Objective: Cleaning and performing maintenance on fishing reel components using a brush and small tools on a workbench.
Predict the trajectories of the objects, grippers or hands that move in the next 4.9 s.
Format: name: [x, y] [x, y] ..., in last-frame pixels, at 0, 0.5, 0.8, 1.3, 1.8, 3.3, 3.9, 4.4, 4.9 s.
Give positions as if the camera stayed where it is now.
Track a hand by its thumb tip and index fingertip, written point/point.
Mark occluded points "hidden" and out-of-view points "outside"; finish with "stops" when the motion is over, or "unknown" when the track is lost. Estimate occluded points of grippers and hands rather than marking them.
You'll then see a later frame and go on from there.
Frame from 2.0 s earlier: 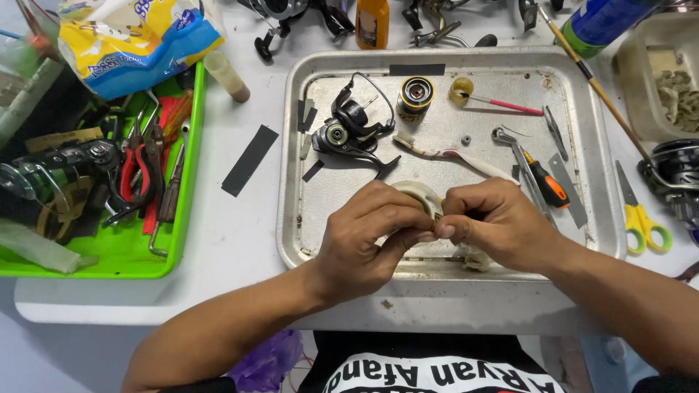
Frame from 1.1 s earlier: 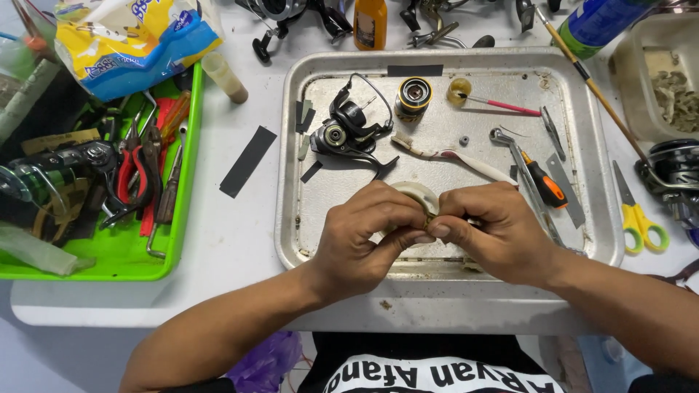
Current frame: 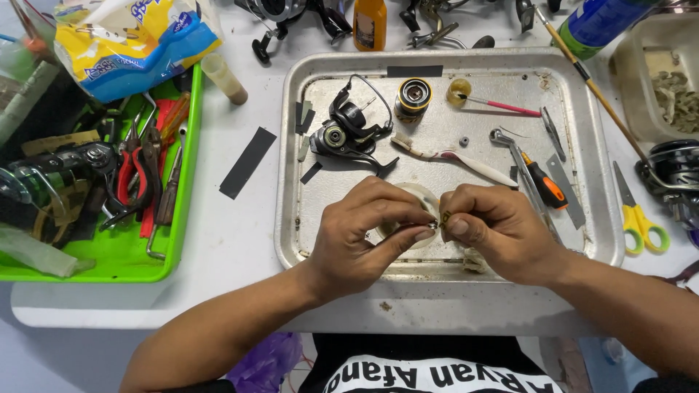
small dark sandpaper piece: [447, 219] [437, 227] [436, 226] [439, 229] hidden hidden hidden [428, 225] [438, 228]
tiny metal reel part: [434, 225] [432, 229] [432, 228] [433, 230] [431, 239] hidden hidden hidden hidden
left hand: [431, 226]/[432, 215] [431, 231]/[433, 217] [428, 229]/[430, 215] [429, 232]/[430, 220] [430, 235]/[433, 229] [431, 231]/[432, 228] stops
right hand: [448, 216]/[446, 239] [444, 221]/[424, 229] [445, 222]/[422, 226] [446, 224]/[432, 233] [436, 233]/[447, 248] [434, 226]/[449, 249] [432, 225]/[449, 250] stops

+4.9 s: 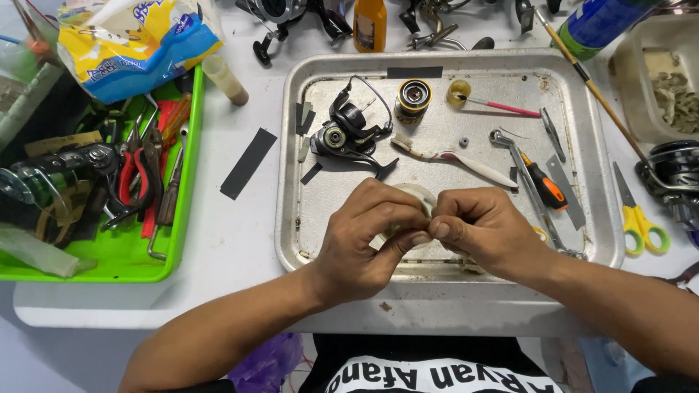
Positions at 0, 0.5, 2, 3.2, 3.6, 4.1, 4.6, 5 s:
small dark sandpaper piece: [437, 229] [447, 232] hidden hidden hidden hidden [443, 249] [456, 231]
left hand: [429, 227]/[430, 224] [424, 224]/[427, 221] [427, 260]/[431, 270] [430, 259]/[417, 266] [429, 258]/[419, 266] [431, 258]/[418, 267] [431, 255]/[419, 263] [423, 233]/[419, 250]
right hand: [427, 224]/[446, 248] [442, 234]/[455, 244] [423, 266]/[483, 263] [423, 262]/[467, 251] [429, 264]/[470, 245] [424, 267]/[468, 249] [427, 261]/[470, 244] [449, 244]/[486, 222]

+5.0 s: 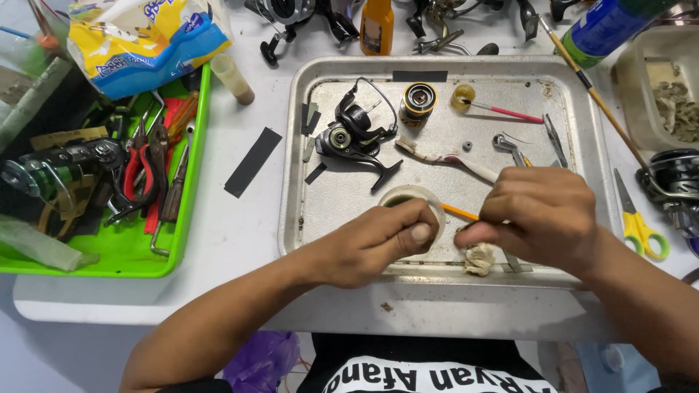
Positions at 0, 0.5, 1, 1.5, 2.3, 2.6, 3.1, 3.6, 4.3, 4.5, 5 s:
small dark sandpaper piece: [461, 230] [440, 246] hidden hidden hidden hidden [452, 223] [436, 244] [463, 209] [456, 218] [423, 240]
left hand: [429, 232]/[424, 248] [423, 220]/[439, 243] [433, 234]/[441, 251] [432, 240]/[445, 251] [430, 236]/[433, 245] [432, 246]/[437, 249] [428, 236]/[433, 242] [430, 242]/[424, 248] [425, 236]/[422, 244] [423, 235]/[425, 242] [428, 239]/[427, 246]
right hand: [454, 243]/[490, 222] [431, 253]/[456, 246] [429, 257]/[454, 248] [431, 264]/[458, 252] [431, 253]/[455, 238] [439, 258]/[462, 241] [460, 226]/[469, 227] [435, 255]/[465, 238] [472, 214]/[478, 214] [459, 224]/[468, 220] [428, 248]/[455, 237]

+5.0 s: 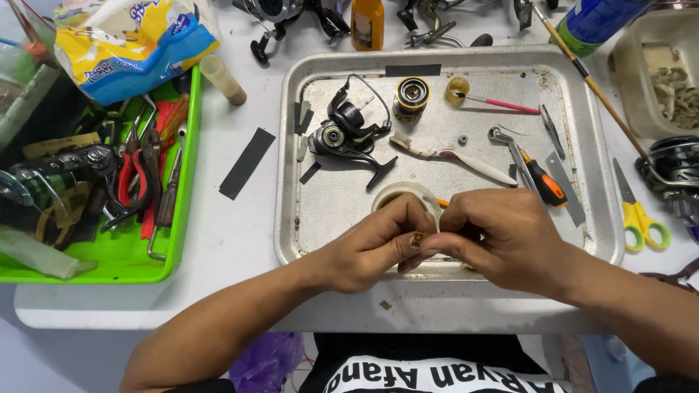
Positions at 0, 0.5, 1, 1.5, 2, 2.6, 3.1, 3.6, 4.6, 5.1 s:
small dark sandpaper piece: [418, 240] [419, 236] [420, 234] [420, 236] [420, 240] [454, 210] [418, 235] [419, 229] hidden hidden
left hand: [423, 240]/[422, 247] [427, 245]/[422, 246] [424, 236]/[415, 241] [421, 236]/[420, 244] [424, 239]/[421, 250] [418, 234]/[421, 239] [421, 233]/[415, 237] [417, 225]/[423, 231] [419, 236]/[416, 232] [420, 251]/[421, 246]
right hand: [423, 248]/[451, 236] [423, 247]/[454, 239] [422, 244]/[447, 235] [423, 246]/[444, 230] [422, 249]/[445, 235] [461, 217]/[474, 216] [424, 241]/[454, 234] [426, 224]/[446, 230] [431, 242]/[458, 234] [432, 256]/[454, 240]

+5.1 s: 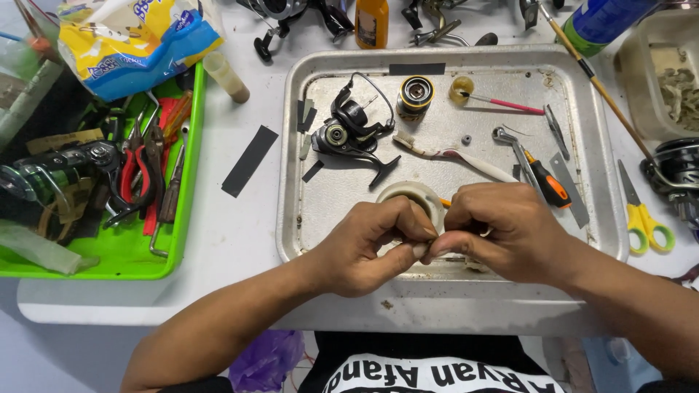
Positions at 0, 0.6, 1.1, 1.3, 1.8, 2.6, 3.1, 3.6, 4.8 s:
white and pink toothbrush: [457, 155] [457, 155] [457, 155] [457, 155] [457, 155] [458, 158] [476, 149] [464, 208] [497, 220]
small dark sandpaper piece: hidden [445, 175] hidden hidden hidden [477, 189] stops
left hand: [422, 250]/[423, 245] [421, 226]/[418, 204] [406, 204]/[397, 203] [387, 209]/[403, 194] [405, 219]/[395, 204] [422, 206]/[408, 217] [408, 208]/[406, 204] [393, 205]/[400, 184] [395, 211]/[415, 196]
right hand: [433, 254]/[456, 238] [451, 176]/[463, 184] [468, 189]/[479, 167] [450, 215]/[446, 205] [431, 213]/[429, 198] [470, 170]/[479, 154] [496, 165]/[509, 157] [486, 223]/[487, 208] [533, 250]/[509, 230]

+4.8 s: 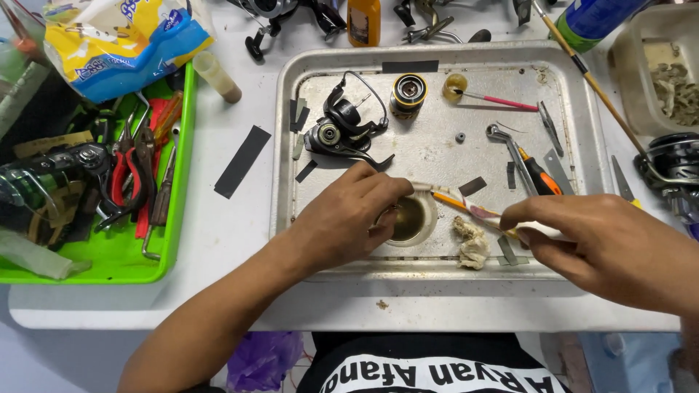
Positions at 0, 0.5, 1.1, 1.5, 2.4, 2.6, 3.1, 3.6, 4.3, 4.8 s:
white and pink toothbrush: [491, 218] [476, 242] [449, 226] [434, 226] [433, 220] [445, 199] [436, 199] [437, 222] [418, 229] [472, 196]
left hand: [390, 211]/[409, 195] [394, 210]/[412, 188] [393, 210]/[407, 181] [404, 219]/[409, 201] [410, 213]/[410, 194] [407, 209]/[414, 192] [403, 209]/[406, 188] [405, 214]/[415, 178] [408, 216]/[415, 184] [411, 214]/[422, 192]
right hand: [528, 248]/[504, 228] [506, 281]/[461, 249] [436, 246]/[430, 226] [414, 234]/[416, 224] [414, 224]/[415, 222] [421, 209]/[423, 201] [417, 208]/[422, 200] [414, 226]/[415, 221] [398, 235]/[417, 230] [446, 196]/[444, 197]

